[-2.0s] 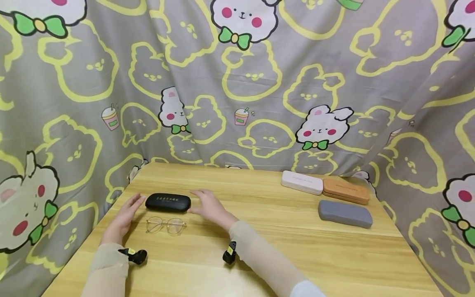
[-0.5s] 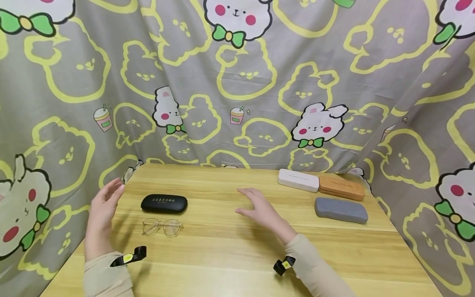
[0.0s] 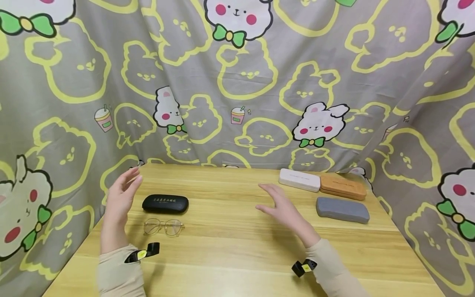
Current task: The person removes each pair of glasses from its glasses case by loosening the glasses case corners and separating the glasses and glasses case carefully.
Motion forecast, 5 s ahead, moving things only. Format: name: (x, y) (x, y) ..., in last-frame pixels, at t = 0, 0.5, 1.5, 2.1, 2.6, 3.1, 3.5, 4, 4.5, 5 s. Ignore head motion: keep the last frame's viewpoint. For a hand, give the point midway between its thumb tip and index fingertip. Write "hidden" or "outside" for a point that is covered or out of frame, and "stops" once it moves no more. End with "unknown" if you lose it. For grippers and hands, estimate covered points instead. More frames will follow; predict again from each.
left hand: (137, 172) (168, 167) (232, 161) (267, 162) (289, 171) (303, 181) (314, 190) (325, 200) (330, 208) (328, 206)
right hand: (258, 196) (289, 197) (328, 195) (346, 193) (354, 197) (353, 204) (352, 207) stops

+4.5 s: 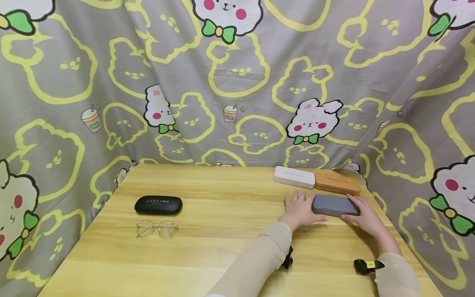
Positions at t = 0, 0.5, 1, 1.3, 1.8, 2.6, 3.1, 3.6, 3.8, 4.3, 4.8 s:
gray glasses case: (337, 205) (337, 205) (337, 206) (337, 205) (333, 203) (323, 198) (313, 196) (301, 197) (297, 196) (285, 196) (270, 195)
left hand: (324, 206) (322, 203) (321, 203) (321, 202) (317, 200) (306, 196) (295, 195) (284, 195) unknown
right hand: (346, 206) (347, 206) (347, 206) (347, 206) (345, 203) (336, 200) (325, 198) (314, 198) (309, 198) (298, 197) (282, 195)

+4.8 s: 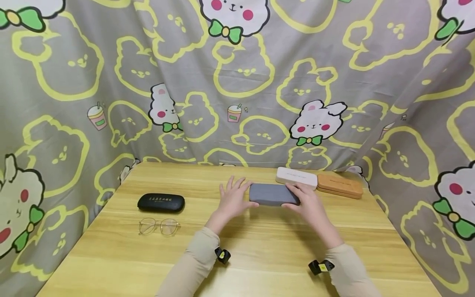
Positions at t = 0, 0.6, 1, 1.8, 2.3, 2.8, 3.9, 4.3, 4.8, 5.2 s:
gray glasses case: (273, 195) (255, 194) (246, 194) (234, 200) (232, 204) (230, 205) stops
left hand: (256, 194) (239, 194) (230, 194) (218, 200) unknown
right hand: (285, 196) (266, 196) (256, 195) (243, 200) (242, 205) (240, 205) (238, 206) stops

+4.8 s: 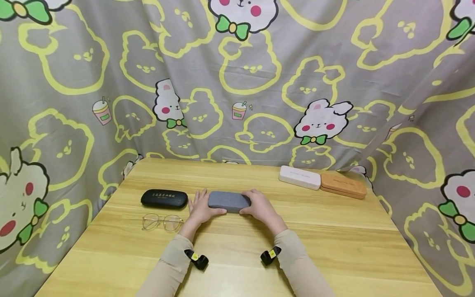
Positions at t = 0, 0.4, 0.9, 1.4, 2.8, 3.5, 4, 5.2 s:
right hand: (240, 204) (240, 204) (239, 202) (239, 201) (241, 192) (240, 193) (240, 193) (241, 202)

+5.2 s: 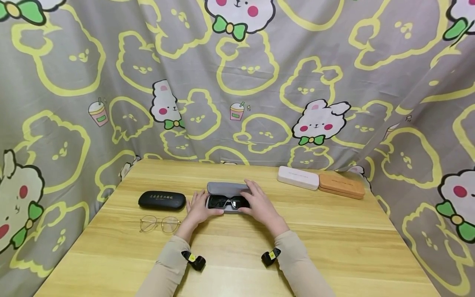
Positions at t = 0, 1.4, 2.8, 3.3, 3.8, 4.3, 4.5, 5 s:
black sunglasses: (229, 202) (231, 199) (230, 197) (229, 196) (231, 209) (229, 219) (228, 220) (226, 222)
right hand: (240, 203) (243, 203) (243, 197) (242, 198) (245, 209) (242, 219) (240, 221) (239, 223)

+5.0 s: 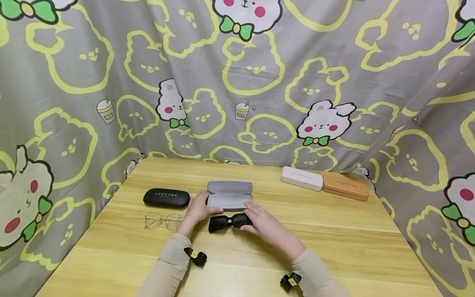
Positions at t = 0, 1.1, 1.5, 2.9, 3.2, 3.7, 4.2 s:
right hand: (242, 222) (239, 231) (237, 232) (238, 229) (238, 220) (242, 194) (244, 183)

